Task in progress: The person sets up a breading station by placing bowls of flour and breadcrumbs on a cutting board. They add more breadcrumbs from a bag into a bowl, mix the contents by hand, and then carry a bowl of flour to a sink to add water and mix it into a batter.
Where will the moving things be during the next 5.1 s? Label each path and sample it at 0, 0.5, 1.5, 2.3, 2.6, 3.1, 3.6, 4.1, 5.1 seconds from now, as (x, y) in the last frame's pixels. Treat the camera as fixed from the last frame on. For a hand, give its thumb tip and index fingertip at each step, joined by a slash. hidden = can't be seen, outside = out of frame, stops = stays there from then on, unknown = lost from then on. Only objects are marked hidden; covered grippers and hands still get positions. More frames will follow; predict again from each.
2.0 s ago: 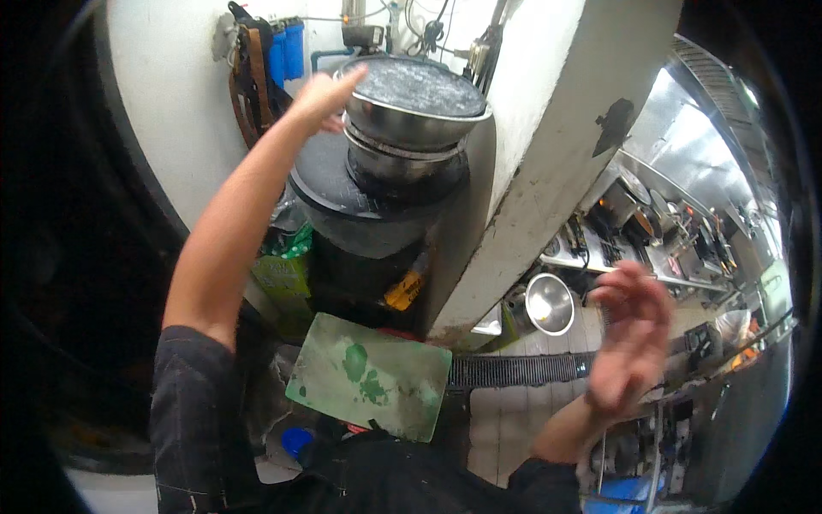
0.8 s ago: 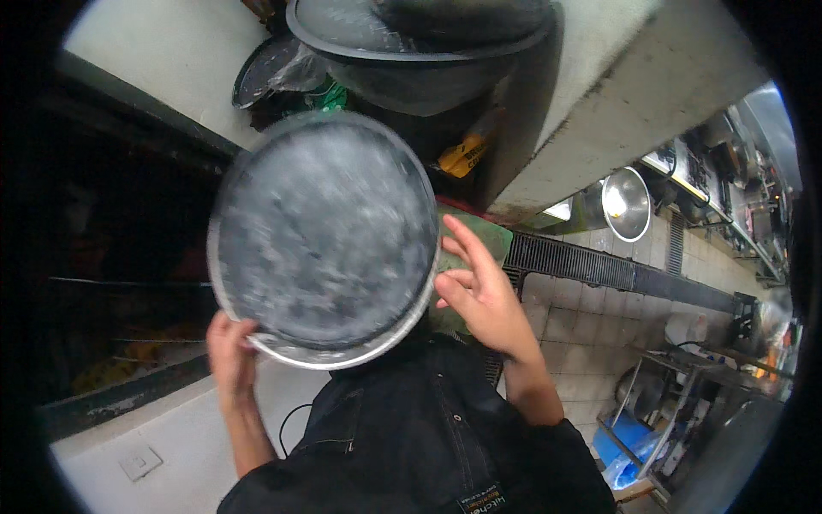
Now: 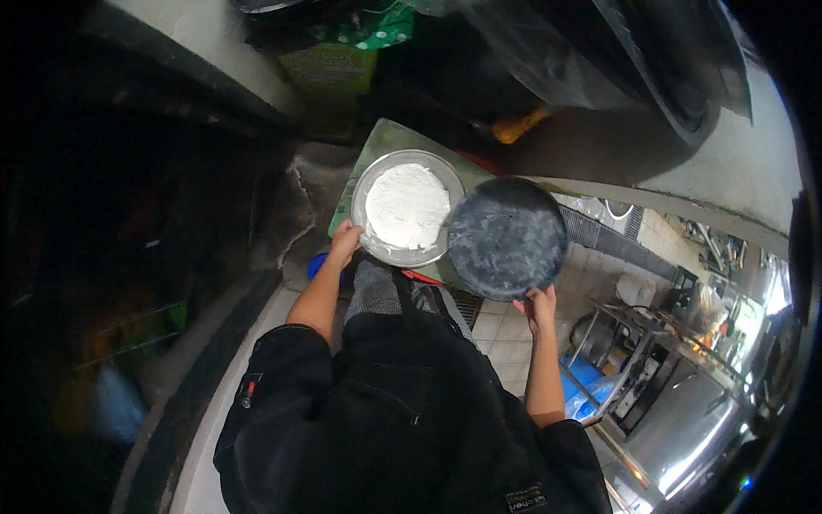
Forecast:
flour-dusted round dark gray tray: (507, 239) (524, 283) (540, 296) hidden hidden (530, 276) (451, 237) (409, 221) (416, 188)
large steel bowl of flour: (407, 208) (406, 210) (480, 243) (551, 256) (530, 267) (429, 209) (402, 217) (415, 215) (474, 258)
left hand: (362, 228)/(359, 228) (357, 241)/(359, 230) (377, 304)/(376, 293) (442, 418)/(400, 337) (397, 354)/(398, 304) (390, 248)/(374, 228) (367, 248)/(363, 248) (365, 249)/(358, 240) (335, 230)/(331, 223)
right hand: (529, 291)/(537, 276) (521, 336)/(528, 327) (516, 335)/(518, 328) (509, 337)/(508, 331) (517, 328)/(516, 322) (537, 321)/(535, 320) (484, 279)/(487, 270) (441, 257)/(466, 236) (734, 118)/(729, 116)

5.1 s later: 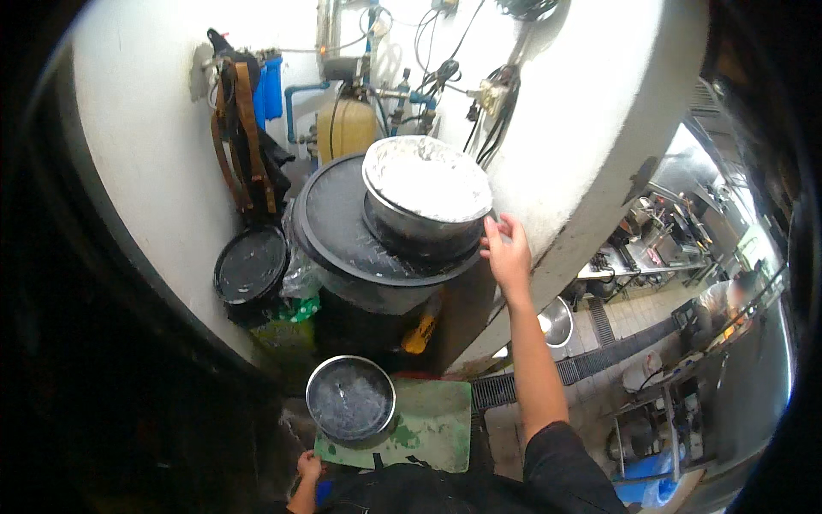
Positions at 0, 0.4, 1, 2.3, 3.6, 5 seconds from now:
shallow flour-coated metal bowl: (426, 180) (427, 182) (427, 170) (507, 350) (543, 423) (368, 418)
steel bowl of breadcrumbs: (421, 221) (421, 221) (419, 213) (426, 403) (441, 426) (483, 400)
yellow breadcrumb bag: (420, 330) (420, 330) (420, 330) (420, 330) (420, 330) (426, 350)
left hand: (320, 454)/(316, 450) (317, 452)/(315, 448) (322, 465)/(322, 464) (392, 419)/(394, 403) (415, 445)/(413, 439) (409, 359)/(402, 360)
right hand: (489, 222)/(500, 219) (476, 209)/(493, 212) (477, 179)/(472, 180) (578, 372)/(571, 353) (557, 466)/(563, 457) (397, 435)/(402, 427)

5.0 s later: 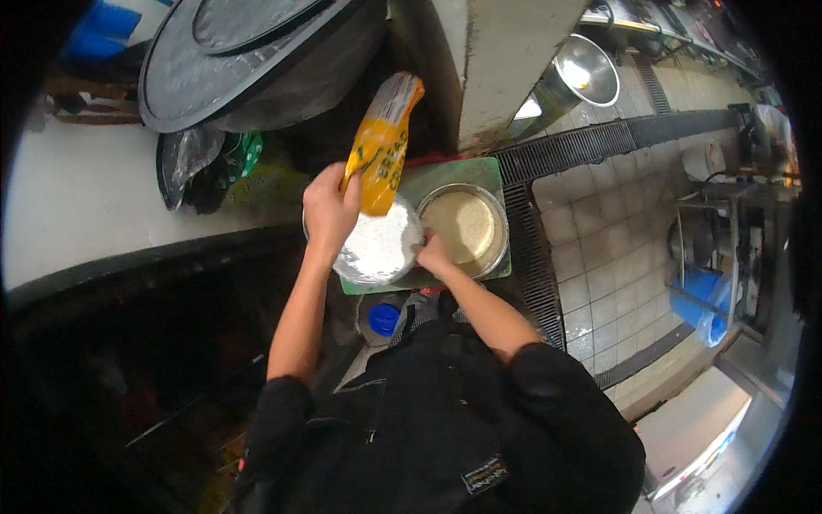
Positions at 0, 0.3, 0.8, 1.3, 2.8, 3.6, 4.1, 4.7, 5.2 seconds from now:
shallow flour-coated metal bowl: (374, 239) (337, 214) (349, 219) stops
yellow breadcrumb bag: (383, 145) (385, 196) (483, 252) (486, 249) (516, 221) (511, 218) (532, 222) (535, 225) (487, 214)
left hand: (354, 172)/(349, 177) (360, 229)/(356, 224) (475, 292)/(442, 224) (453, 236)/(463, 234) (456, 202)/(453, 192) (455, 209)/(449, 197) (461, 196)/(460, 188) (465, 204)/(467, 186) (436, 210)/(431, 201)
right hand: (417, 245)/(421, 232) (392, 238)/(397, 239) (486, 263)/(499, 241) (514, 271)/(524, 249) (538, 271)/(571, 260) (540, 269)/(571, 253) (562, 259)/(588, 252) (567, 259)/(585, 248) (538, 262)/(552, 243)

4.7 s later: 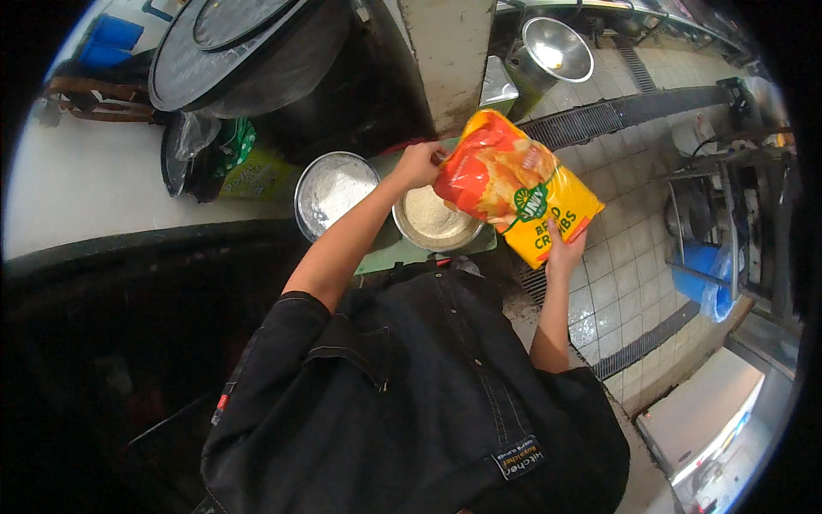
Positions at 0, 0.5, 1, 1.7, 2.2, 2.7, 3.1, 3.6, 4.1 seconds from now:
yellow breadcrumb bag: (516, 188) (466, 179) (506, 176) (498, 193) (416, 150) (388, 258) (394, 266) (387, 254) (385, 99)
left hand: (445, 171)/(447, 155) (421, 183)/(416, 176) (431, 174)/(429, 166) (494, 159)/(492, 149) (443, 210)/(417, 169) (389, 266)/(390, 241) (387, 282)/(389, 247) (383, 215)/(379, 211) (350, 333)/(347, 328)
right hand: (552, 220)/(570, 209) (516, 214)/(527, 193) (543, 214)/(566, 202) (517, 223)/(503, 220) (451, 216)/(451, 189) (410, 247)/(420, 209) (399, 267)/(409, 264) (412, 245)/(417, 238) (375, 97)/(387, 97)

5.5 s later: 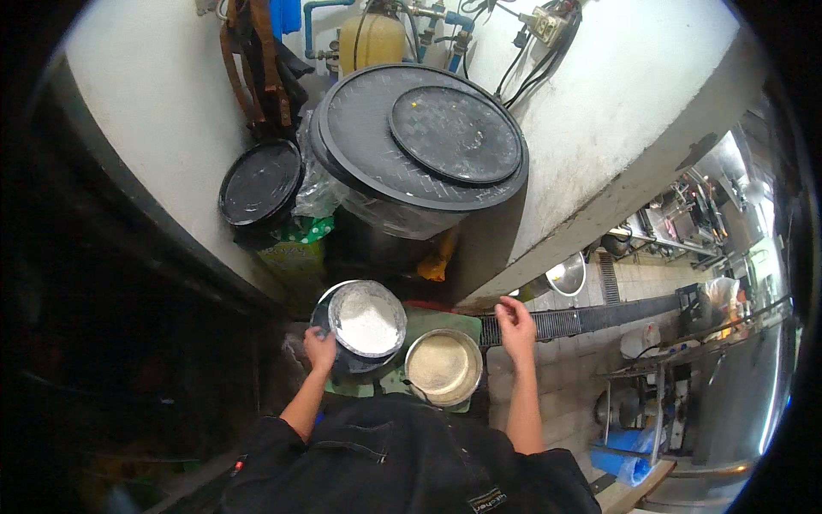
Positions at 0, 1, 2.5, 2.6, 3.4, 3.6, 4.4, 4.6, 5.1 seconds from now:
steel bowl of breadcrumbs: (443, 368) (461, 373) (477, 107) (484, 110) (453, 364) stops
round black lid: (261, 181) (261, 181) (261, 181) (261, 181) (261, 181) (261, 183) (241, 163) (248, 119) (452, 139)
left hand: (333, 333)/(318, 330) (305, 414)/(305, 413) (305, 346)/(306, 345) (303, 351)/(303, 350) (265, 276)/(254, 273) (244, 219)/(240, 227) (222, 197)/(220, 203) (229, 167)/(226, 171) (283, 161)/(281, 167)
right hand: (500, 308)/(504, 300) (459, 408)/(459, 402) (526, 149)/(524, 154) (533, 156)/(530, 160) (459, 400)/(467, 391) (448, 392)/(441, 393) (458, 420)/(458, 420) (456, 414)/(456, 414) (452, 410)/(451, 412)

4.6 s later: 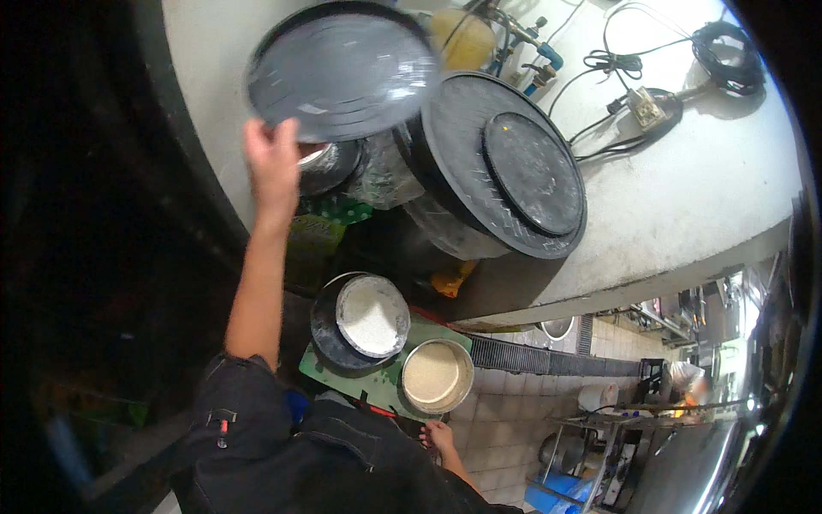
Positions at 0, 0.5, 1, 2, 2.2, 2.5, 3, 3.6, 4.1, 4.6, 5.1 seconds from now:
flour-dusted round dark gray tray: (327, 333) (327, 333) (327, 333) (327, 333) (327, 333) (327, 333) (327, 333) (336, 322) (328, 300) hidden hidden
shallow flour-coated metal bowl: (372, 316) (372, 316) (372, 316) (372, 316) (372, 316) (372, 316) (372, 316) (398, 318) (387, 335) (412, 337) (459, 362)
round black lid: (343, 72) (534, 176) stops
round metal sieve: (316, 157) (316, 157) (302, 142) (372, 308) (372, 308) (372, 308) (372, 308) (400, 310) (388, 328) (415, 334) (460, 358)
black plate with a flour patch: hidden hidden (335, 161) (304, 156) (317, 152) (312, 152) (309, 160) stops
left hand: (300, 119)/(292, 122) (351, 131)/(341, 135) (277, 162)/(277, 162) (288, 174)/(297, 181) (298, 165)/(300, 163) (295, 172)/(293, 170) (303, 291)/(289, 291) (318, 343)/(304, 327) (321, 340)/(320, 342) (291, 366)/(288, 369) (458, 316)/(455, 308)
right hand: (427, 423)/(426, 423) (426, 419)/(423, 420) (421, 432)/(420, 431) (415, 424)/(415, 424) (420, 429)/(419, 430) (418, 428)/(415, 429) (385, 369)/(380, 375) (403, 366)/(400, 363) (385, 372)/(386, 367) (360, 370)/(365, 369) (419, 446)/(415, 451)

